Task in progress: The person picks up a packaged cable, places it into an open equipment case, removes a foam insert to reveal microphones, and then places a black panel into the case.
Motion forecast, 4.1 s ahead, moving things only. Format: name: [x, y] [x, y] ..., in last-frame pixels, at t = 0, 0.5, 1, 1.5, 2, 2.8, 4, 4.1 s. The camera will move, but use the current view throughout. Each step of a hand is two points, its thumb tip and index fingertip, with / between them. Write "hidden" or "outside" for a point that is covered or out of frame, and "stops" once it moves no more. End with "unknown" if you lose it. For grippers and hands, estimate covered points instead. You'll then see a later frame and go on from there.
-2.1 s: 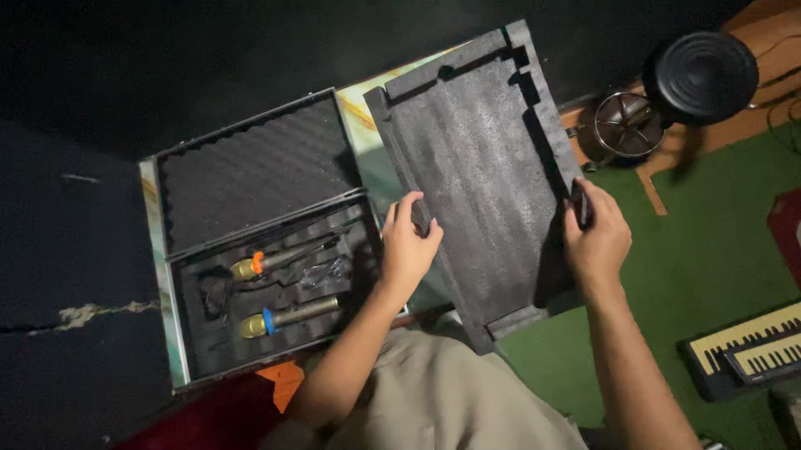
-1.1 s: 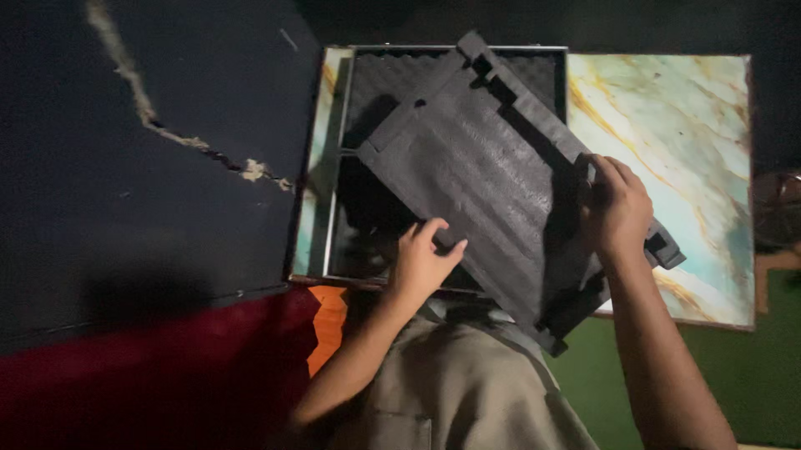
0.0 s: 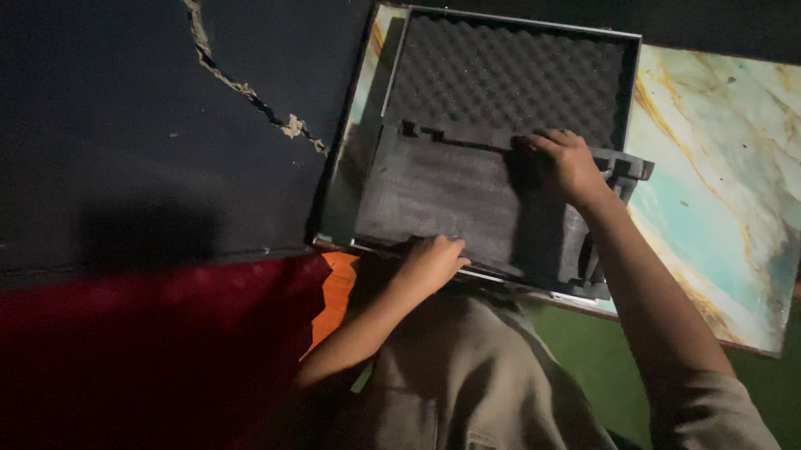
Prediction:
left hand: [469, 261]/[457, 253] [463, 267]/[453, 256] [460, 270]/[452, 255] [411, 164]/[409, 127] [409, 162]/[405, 128] [446, 201]/[446, 162] [448, 216]/[447, 175] [448, 214]/[447, 174]
right hand: [541, 161]/[528, 137] [529, 177]/[519, 150] [528, 176]/[511, 149] [568, 188]/[595, 159] [559, 192]/[588, 162] [520, 217]/[539, 180] [528, 230]/[558, 202] [528, 231]/[558, 203]

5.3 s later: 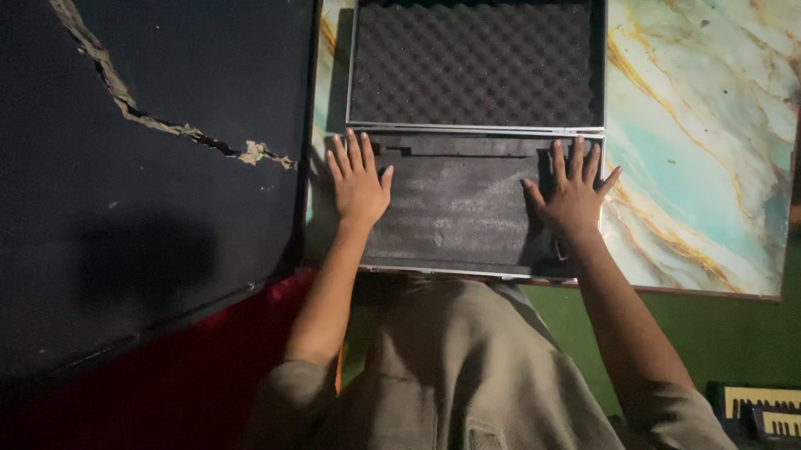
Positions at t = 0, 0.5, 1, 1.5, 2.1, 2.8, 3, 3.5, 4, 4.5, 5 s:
left hand: [389, 165]/[361, 132] [397, 200]/[381, 162] [400, 200]/[390, 165] [404, 199]/[393, 164] [394, 181]/[372, 146] [416, 173]/[392, 127] [423, 183]/[392, 130] [429, 203]/[420, 165] [431, 203]/[423, 163] [454, 204]/[437, 148] [456, 207]/[444, 164]
right hand: [526, 184]/[559, 142] [523, 224]/[560, 180] [522, 226]/[556, 182] [523, 222]/[557, 178] [517, 220]/[556, 172] [501, 189]/[524, 145] [499, 193]/[529, 143] [495, 204]/[509, 167] [498, 206]/[517, 163] [540, 193]/[564, 151] [583, 201]/[621, 155]

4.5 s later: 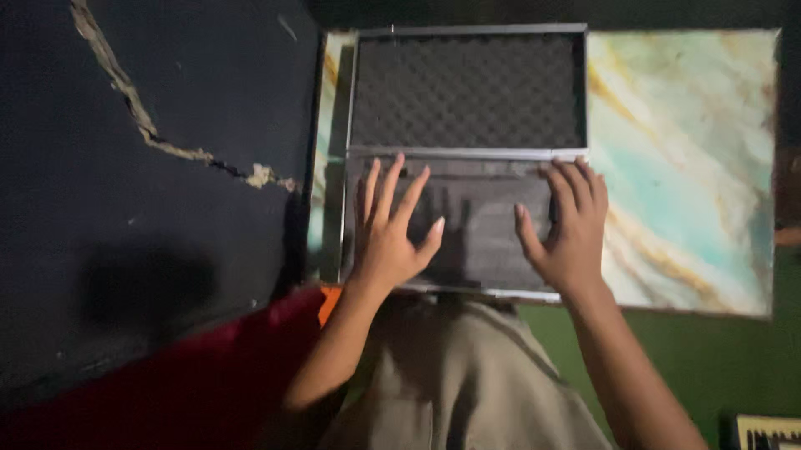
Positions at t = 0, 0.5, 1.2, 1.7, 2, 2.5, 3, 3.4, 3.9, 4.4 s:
left hand: [441, 219]/[425, 168] [441, 221]/[428, 182] [573, 241]/[608, 200] outside outside outside outside outside outside outside
right hand: [520, 209]/[540, 171] [558, 216]/[588, 174] [684, 345]/[765, 341] outside outside outside outside outside outside outside

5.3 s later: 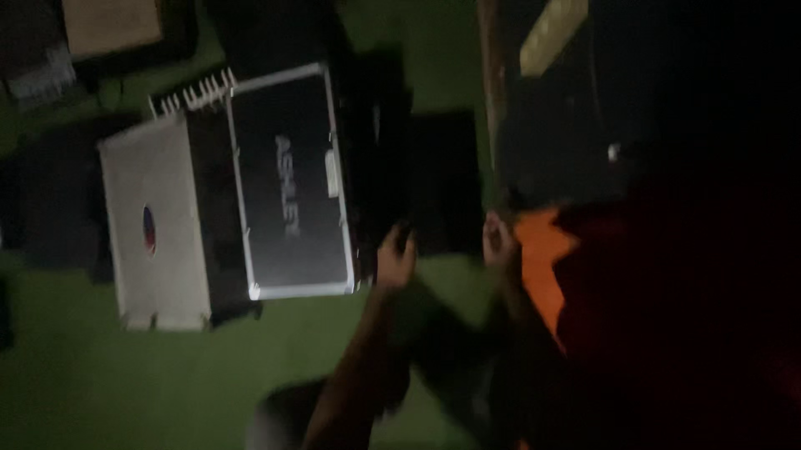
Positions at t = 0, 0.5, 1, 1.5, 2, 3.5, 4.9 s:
left hand: [414, 237]/[409, 221] [425, 232]/[402, 216] [431, 236]/[406, 224] [420, 229]/[403, 220] [410, 237]/[388, 218] unknown
right hand: [488, 231]/[491, 215] [471, 223]/[487, 206] [462, 231]/[481, 220] [458, 230]/[475, 221] [469, 233]/[486, 218] unknown

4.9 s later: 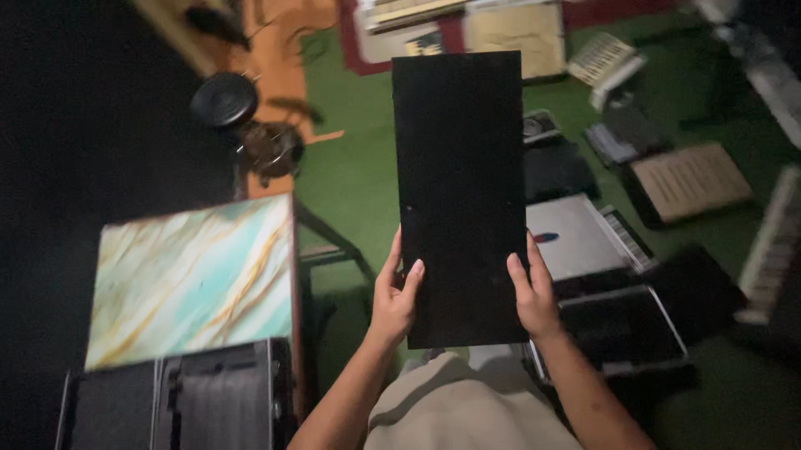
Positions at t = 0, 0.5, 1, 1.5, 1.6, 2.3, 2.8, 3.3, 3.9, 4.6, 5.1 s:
black rectangular panel: [462, 200] [334, 230] [205, 383] outside outside outside outside outside outside outside outside
left hand: [421, 265]/[403, 226] [343, 307]/[307, 290] outside outside outside outside outside outside outside outside outside
right hand: [512, 257]/[524, 229] [408, 240]/[394, 219] [290, 350]/[271, 331] [224, 409]/[207, 390] [217, 407]/[201, 389] [198, 389]/[178, 383] [199, 387]/[178, 388] [158, 432]/[107, 426] [168, 404]/[147, 359] [150, 394]/[120, 362] [149, 378]/[136, 347]

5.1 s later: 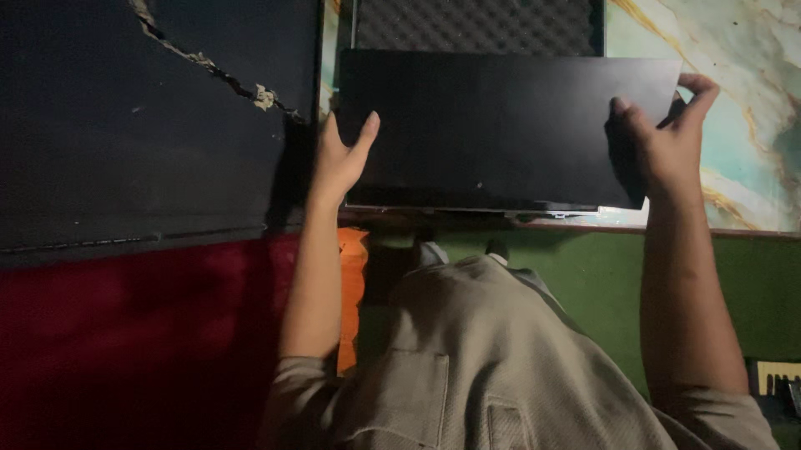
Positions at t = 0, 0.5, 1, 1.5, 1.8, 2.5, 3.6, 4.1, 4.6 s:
black rectangular panel: [498, 130] [479, 137] [471, 145] stops
left hand: [378, 115]/[332, 109] [375, 127]/[367, 127] [384, 138]/[370, 137] [390, 149]/[356, 137] [391, 148]/[358, 138] [385, 154]/[357, 137] [456, 195]/[475, 153] [461, 194]/[473, 149] [560, 212]/[587, 165]
right hand: [626, 107]/[674, 81] [592, 129]/[618, 98] [571, 140]/[587, 115] [567, 130]/[586, 102] [565, 130]/[585, 106] [559, 127]/[582, 111] [562, 138]/[592, 117] [560, 155]/[591, 124] [583, 177]/[588, 148]

